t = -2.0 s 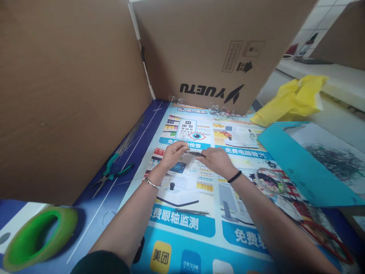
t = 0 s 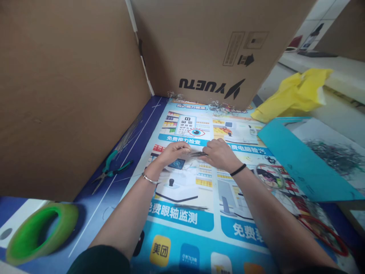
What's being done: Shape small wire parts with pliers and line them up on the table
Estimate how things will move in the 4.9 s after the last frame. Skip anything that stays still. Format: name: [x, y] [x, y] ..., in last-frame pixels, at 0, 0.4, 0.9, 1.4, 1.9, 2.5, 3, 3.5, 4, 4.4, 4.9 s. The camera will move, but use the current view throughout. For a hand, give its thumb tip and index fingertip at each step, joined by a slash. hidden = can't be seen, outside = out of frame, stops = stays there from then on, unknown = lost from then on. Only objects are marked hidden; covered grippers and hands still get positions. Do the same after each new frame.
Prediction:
dark needle-nose pliers: [200, 154] [201, 151] [201, 147] [203, 147] [200, 149] [199, 150] [199, 151] [199, 150] [193, 155] [186, 155] [186, 156]
thin silver wire piece: [190, 152] [190, 149] [190, 145] [192, 144] [189, 146] [190, 148] [190, 148] [189, 148] [162, 134] [151, 130] [149, 130]
left hand: [190, 151]/[190, 153] [188, 146]/[188, 149] [184, 143]/[185, 145] [187, 144]/[187, 146] [187, 144]/[188, 147] [190, 146]/[190, 148] [190, 147]/[190, 149] [189, 146]/[189, 148] [159, 129]/[160, 131] [145, 125]/[146, 127] [143, 125]/[145, 127]
right hand: [199, 158]/[206, 154] [200, 155]/[207, 152] [199, 151]/[203, 150] [200, 151]/[202, 148] [199, 153]/[204, 151] [200, 154]/[203, 151] [200, 154]/[203, 151] [200, 154]/[203, 151] [193, 159]/[199, 155] [186, 158]/[192, 154] [186, 159]/[194, 157]

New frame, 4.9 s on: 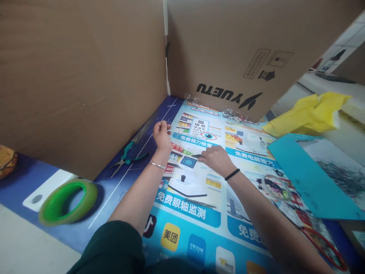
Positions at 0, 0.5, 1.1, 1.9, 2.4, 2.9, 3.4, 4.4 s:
dark needle-nose pliers: [198, 156] [197, 154] [203, 157] [196, 155] [215, 150] [211, 152] [220, 151] [210, 149]
thin silver wire piece: [169, 127] [175, 129] [179, 132] [182, 135] [202, 144] [203, 147] [204, 147] [203, 150]
left hand: [165, 121]/[166, 124] [172, 124]/[173, 126] [177, 127]/[177, 129] [181, 131]/[181, 133] [199, 142]/[197, 145] [204, 145]/[203, 148] [201, 145]/[200, 147] [204, 149]/[201, 151]
right hand: [199, 159]/[206, 158] [197, 157]/[203, 155] [201, 160]/[208, 159] [196, 159]/[203, 157] [212, 152]/[218, 155] [210, 153]/[215, 156] [218, 152]/[224, 154] [211, 153]/[216, 152]

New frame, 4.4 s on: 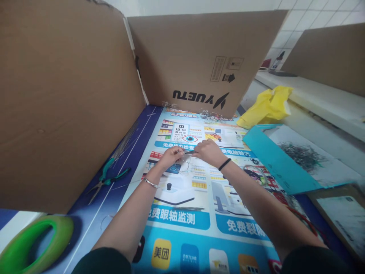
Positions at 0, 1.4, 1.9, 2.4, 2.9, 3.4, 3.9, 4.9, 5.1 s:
dark needle-nose pliers: [191, 152] [191, 153] [197, 147] [190, 153] [189, 154] [192, 151] [192, 151] [193, 151] [191, 152]
left hand: [185, 153]/[183, 156] [182, 152]/[181, 155] [181, 149]/[179, 152] [180, 150]/[180, 152] [180, 150]/[179, 152] [182, 149]/[180, 148] [183, 153]/[181, 151] [179, 151]/[175, 150] [180, 151]/[176, 149]
right hand: [192, 155]/[198, 153] [189, 156]/[190, 155] [194, 150]/[198, 150] [189, 157]/[193, 155] stops

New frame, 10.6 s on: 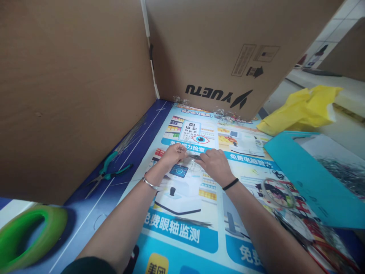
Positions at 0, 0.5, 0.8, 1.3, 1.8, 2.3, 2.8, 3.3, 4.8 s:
dark needle-nose pliers: [196, 157] [196, 157] [196, 157] [205, 153] [202, 154] [201, 154] [201, 156] [202, 155] [204, 152]
left hand: [189, 155]/[186, 151] [189, 156]/[185, 152] [189, 154]/[185, 151] [188, 154]/[184, 150] [188, 155]/[185, 151] [187, 151]/[183, 149] [186, 151]/[183, 149] [187, 151]/[184, 149] [187, 147]/[188, 150]
right hand: [197, 161]/[203, 160] [195, 161]/[202, 161] [197, 160]/[203, 160] [204, 157]/[209, 155] [201, 158]/[208, 157] [200, 158]/[207, 160] [200, 159]/[207, 161] [200, 158]/[207, 161] [200, 155]/[206, 160]

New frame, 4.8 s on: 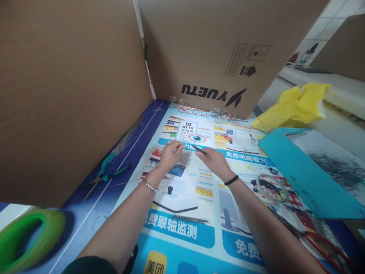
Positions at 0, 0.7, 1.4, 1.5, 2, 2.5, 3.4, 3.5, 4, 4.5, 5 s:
thin silver wire piece: [186, 148] [189, 151] [194, 153] [194, 153] [194, 154] [195, 156] [195, 156] [195, 156] [193, 154] [189, 151] [187, 151]
left hand: [183, 147]/[185, 149] [185, 148]/[187, 149] [188, 154]/[191, 156] [189, 154]/[190, 156] [189, 155]/[191, 156] [189, 155]/[192, 157] [189, 156]/[188, 160] [188, 156]/[188, 160] [187, 153]/[190, 155] [187, 150]/[189, 152] [184, 148]/[186, 152]

